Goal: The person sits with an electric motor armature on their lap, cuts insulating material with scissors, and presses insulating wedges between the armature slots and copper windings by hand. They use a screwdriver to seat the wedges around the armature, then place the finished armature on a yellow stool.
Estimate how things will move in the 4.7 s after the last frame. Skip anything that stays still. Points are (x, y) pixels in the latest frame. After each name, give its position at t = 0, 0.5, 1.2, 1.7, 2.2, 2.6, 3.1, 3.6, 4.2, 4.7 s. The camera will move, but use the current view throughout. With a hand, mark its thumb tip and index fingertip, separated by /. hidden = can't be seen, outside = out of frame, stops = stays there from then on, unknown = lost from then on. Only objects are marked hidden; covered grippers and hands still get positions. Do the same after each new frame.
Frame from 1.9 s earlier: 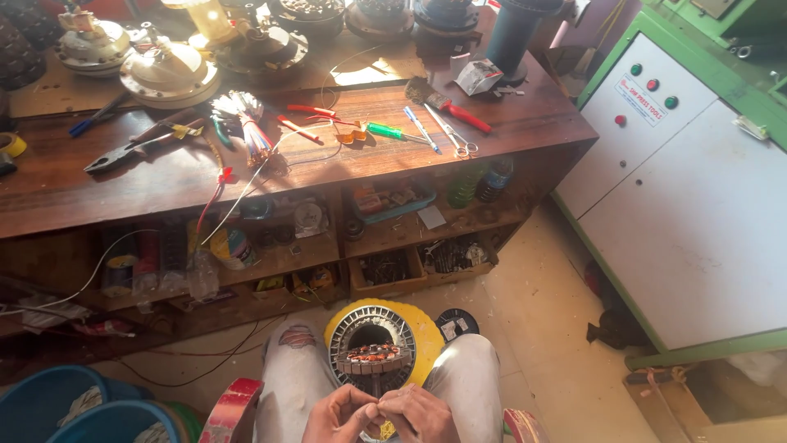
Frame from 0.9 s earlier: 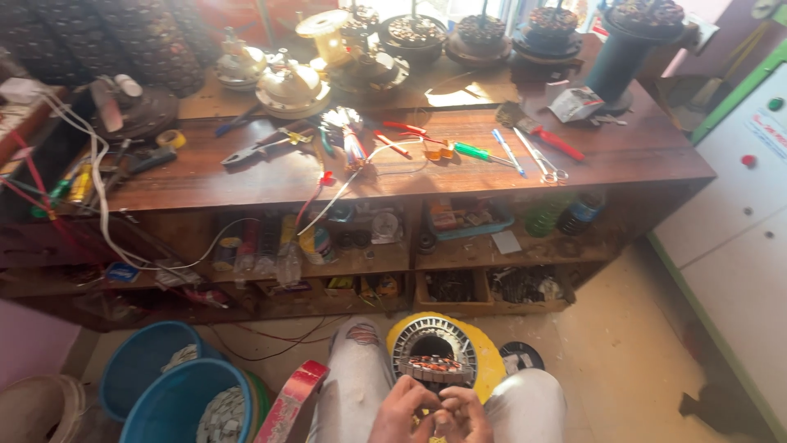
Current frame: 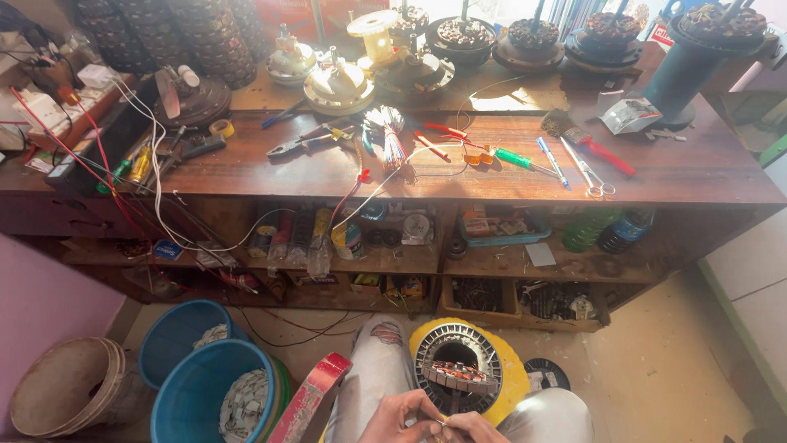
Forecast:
motor armature with copper windings: (460, 377) (460, 377) (460, 377) (460, 377) (460, 377) (460, 377) (465, 395) (468, 368) (463, 364) (471, 367)
small white insulating wedge: (444, 421) hidden hidden (443, 419) (443, 439) outside outside (485, 380) (484, 378) (479, 377)
left hand: (437, 424)/(439, 419) (442, 427)/(440, 426) (449, 424)/(435, 419) (436, 430)/(430, 419) outside/(420, 442) outside (468, 408)/(483, 363) (480, 381)/(487, 335) (472, 382)/(480, 326) (469, 380)/(475, 368)
right hand: (435, 418)/(440, 410) (442, 441)/(442, 433) (447, 410)/(443, 407) (432, 413)/(443, 398) (431, 434)/(435, 429) outside outside (490, 383)/(493, 377) stops

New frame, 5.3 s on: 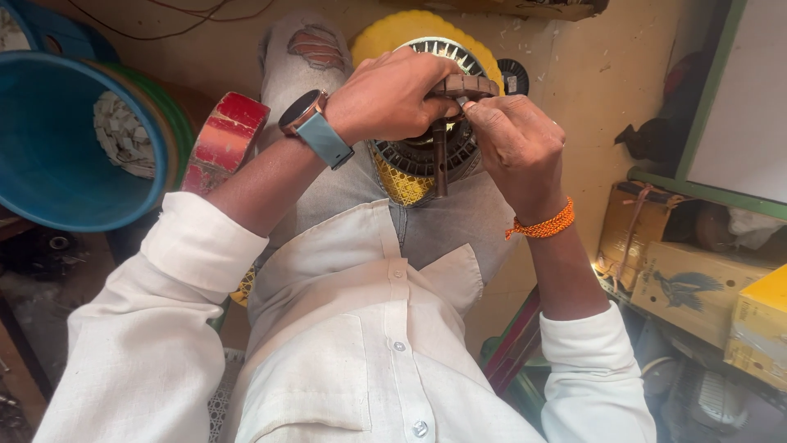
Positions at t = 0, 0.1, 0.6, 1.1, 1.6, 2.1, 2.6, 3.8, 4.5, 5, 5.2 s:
motor armature with copper windings: (455, 87) (456, 88) (456, 84) (459, 96) (478, 95) (475, 94) (477, 92) (485, 96) (451, 96) (451, 119) (445, 142)
small white insulating wedge: (462, 102) (462, 103) (461, 95) (477, 103) (486, 100) (487, 99) (486, 99) (474, 111) (537, 165) (519, 161) (486, 180)
left hand: (450, 110)/(453, 93) (453, 111)/(453, 93) (454, 107)/(460, 87) (466, 111)/(464, 87) (459, 106)/(468, 87) (456, 109)/(468, 83) (456, 108)/(466, 82) (462, 109)/(467, 86) (449, 111)/(482, 48) (435, 135)/(489, 86) (425, 146)/(481, 111)
right hand: (474, 113)/(473, 107) (473, 114)/(473, 108) (469, 108)/(465, 100) (483, 110)/(480, 108) (492, 116)/(490, 107) (496, 108)/(496, 106) (493, 109)/(492, 105) (484, 117)/(481, 114) (552, 160)/(562, 155) (528, 158)/(533, 155) (493, 178)/(496, 171)

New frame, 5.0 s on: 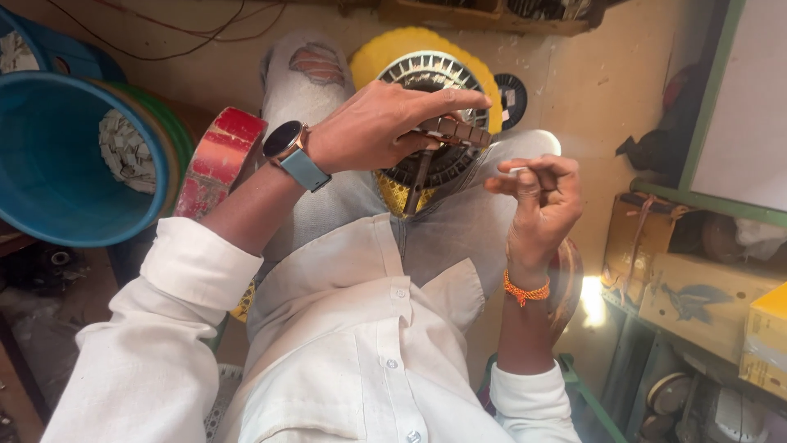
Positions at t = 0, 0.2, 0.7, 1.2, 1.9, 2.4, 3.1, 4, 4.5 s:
motor armature with copper windings: (445, 129) (440, 153) (422, 160) (422, 160) (447, 125) (464, 123) (482, 123) (461, 138) (475, 133)
small white insulating wedge: (518, 171) (484, 191) (429, 233) (411, 249) (469, 139) (484, 142) (496, 132) (464, 150) hidden
left hand: (431, 147)/(482, 95) (420, 157)/(475, 121) (416, 245)/(427, 221) (409, 253)/(410, 247) (445, 133)/(494, 45) (463, 136)/(506, 34) (476, 133)/(490, 108) (440, 147)/(448, 136) (459, 145)/(461, 129)
right hand: (527, 168)/(532, 165) (490, 188)/(494, 182) (439, 232)/(438, 225) (421, 246)/(420, 243) (472, 142)/(483, 138) (490, 140)/(497, 141) (501, 141)/(506, 134) (469, 163)/(472, 156) (479, 159)/(481, 152)

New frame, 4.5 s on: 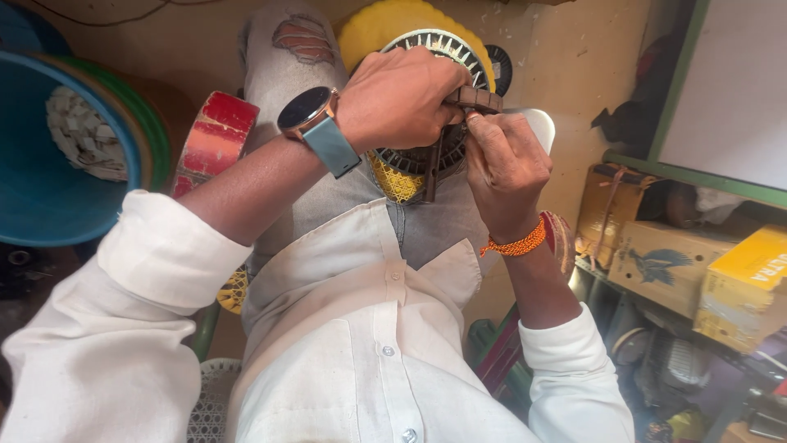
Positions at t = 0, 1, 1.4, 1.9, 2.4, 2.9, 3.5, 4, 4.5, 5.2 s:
motor armature with copper windings: (465, 101) (489, 84) (459, 121) (449, 127) (444, 137) (452, 125) (461, 84) (475, 83) (482, 77) (446, 134)
left hand: (450, 114)/(451, 97) (469, 101)/(464, 82) (439, 149)/(470, 96) (438, 143)/(442, 110) (425, 152)/(434, 120) (437, 137)/(451, 107) (460, 105)/(453, 78) (474, 99)/(455, 86) (472, 95)/(453, 80) (427, 148)/(453, 118)
right hand: (470, 127)/(474, 119) (495, 113)/(489, 102) (456, 141)/(491, 108) (443, 146)/(469, 106) (436, 156)/(471, 114) (451, 155)/(495, 121) (481, 103)/(486, 93) (494, 96)/(496, 95) (495, 90)/(499, 89) (450, 152)/(473, 117)

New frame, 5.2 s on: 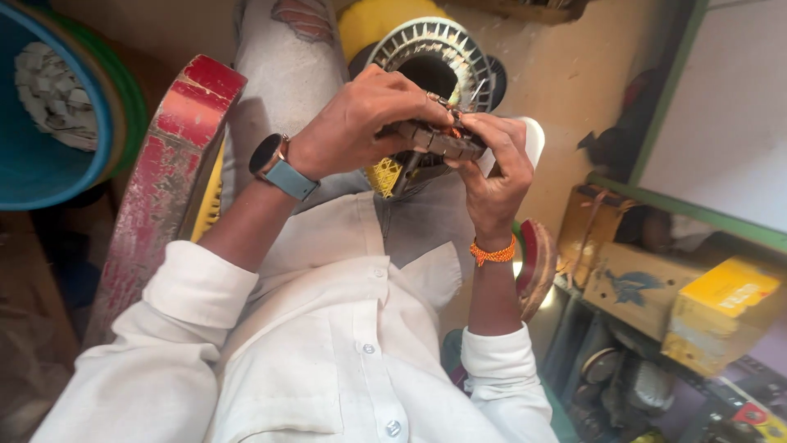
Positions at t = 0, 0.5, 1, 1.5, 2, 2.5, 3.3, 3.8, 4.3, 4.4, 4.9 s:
motor armature with copper windings: (438, 135) (432, 133) (430, 130) (440, 123) (443, 93) (451, 87) (433, 131) (435, 129) stops
left hand: (417, 148)/(446, 118) (424, 151)/(433, 122) (421, 155)/(428, 130) (428, 138)/(432, 111) (432, 112)/(450, 78) (442, 103)/(446, 69) (435, 146)/(445, 115) (432, 153)/(440, 124) (438, 144)/(433, 118) (437, 142)/(434, 116) (435, 145)/(436, 110)
right hand: (441, 154)/(467, 120) (436, 155)/(458, 121) (449, 143)/(456, 134) (448, 137)/(467, 117) (454, 127)/(462, 101) (429, 102)/(463, 83) (432, 143)/(463, 131) (443, 146)/(464, 136) (437, 149)/(455, 127) (438, 146)/(455, 125) (450, 157)/(489, 120)

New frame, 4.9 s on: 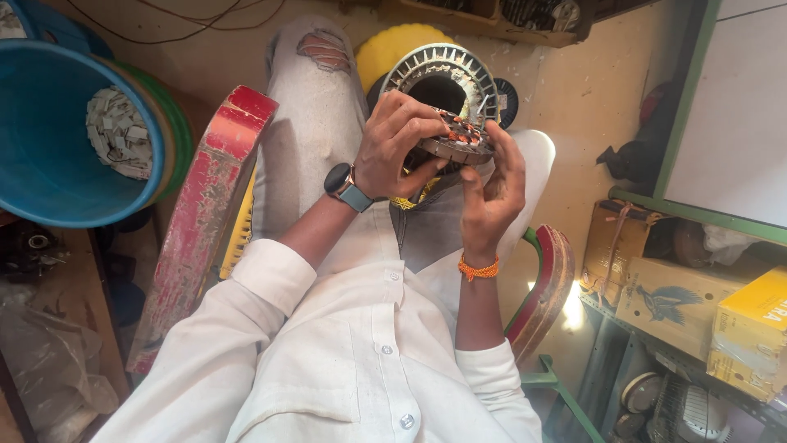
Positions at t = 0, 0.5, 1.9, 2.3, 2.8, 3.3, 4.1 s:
green-handled screwdriver: hidden hidden hidden (593, 178) (534, 185) (535, 178) (515, 162)
left hand: (450, 157)/(449, 124) (457, 167)/(445, 135) (424, 170)/(442, 127) (433, 162)/(447, 125) (436, 162)/(448, 126) (434, 163)/(447, 129) (439, 158)/(459, 126)
right hand: (464, 167)/(499, 132) (482, 179)/(501, 159) (620, 22)/(650, 14) (555, 182)/(582, 169) (490, 179)/(522, 156) (487, 170)/(513, 153) (472, 142)/(487, 131)

